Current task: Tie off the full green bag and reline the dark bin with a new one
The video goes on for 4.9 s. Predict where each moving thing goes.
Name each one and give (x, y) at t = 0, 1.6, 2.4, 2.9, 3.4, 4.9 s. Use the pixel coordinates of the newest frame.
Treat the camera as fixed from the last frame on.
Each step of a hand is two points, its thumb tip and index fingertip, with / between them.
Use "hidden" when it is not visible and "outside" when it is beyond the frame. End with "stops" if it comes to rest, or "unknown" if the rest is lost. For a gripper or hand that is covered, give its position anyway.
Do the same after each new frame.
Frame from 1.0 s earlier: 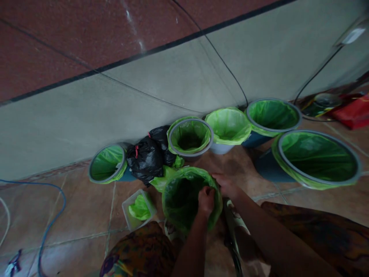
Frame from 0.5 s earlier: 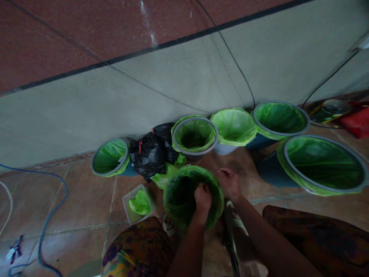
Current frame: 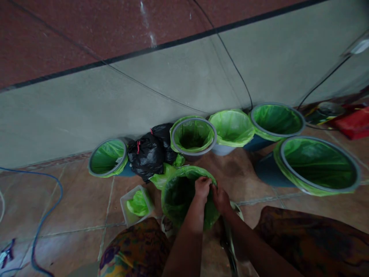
left hand: (211, 180)/(211, 182) (177, 172)/(171, 163) (180, 172)/(181, 169) (178, 178)/(171, 171) (167, 173)/(165, 175) (180, 172)/(182, 169)
right hand: (213, 185)/(213, 181) (214, 185)/(216, 180) (194, 167)/(193, 166) (200, 169)/(200, 170) (207, 179)/(211, 171) (190, 168)/(188, 167)

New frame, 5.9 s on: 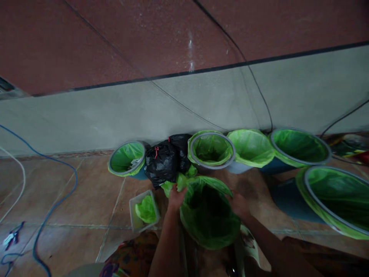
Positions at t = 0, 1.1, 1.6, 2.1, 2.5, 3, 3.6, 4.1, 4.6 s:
right hand: (226, 194)/(226, 194) (207, 181)/(204, 182) (207, 182)/(205, 182) unknown

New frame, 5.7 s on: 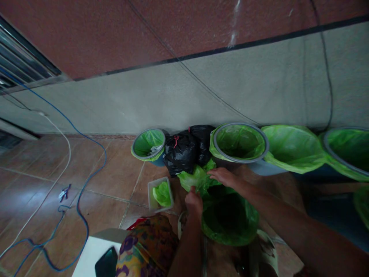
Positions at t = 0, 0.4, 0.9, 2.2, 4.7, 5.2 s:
dark bin lined with a green bag: (229, 215) (228, 216) (225, 213) (227, 215) (221, 205) (222, 205)
left hand: (197, 194)/(195, 189) (203, 193)/(193, 180) (191, 180)/(191, 177) (197, 190)/(195, 187) (196, 203)/(198, 202) unknown
right hand: (210, 178)/(207, 178) (223, 181)/(221, 181) (243, 192)/(242, 187) (218, 180)/(213, 175) (237, 181)/(240, 177) (252, 156)/(246, 161)

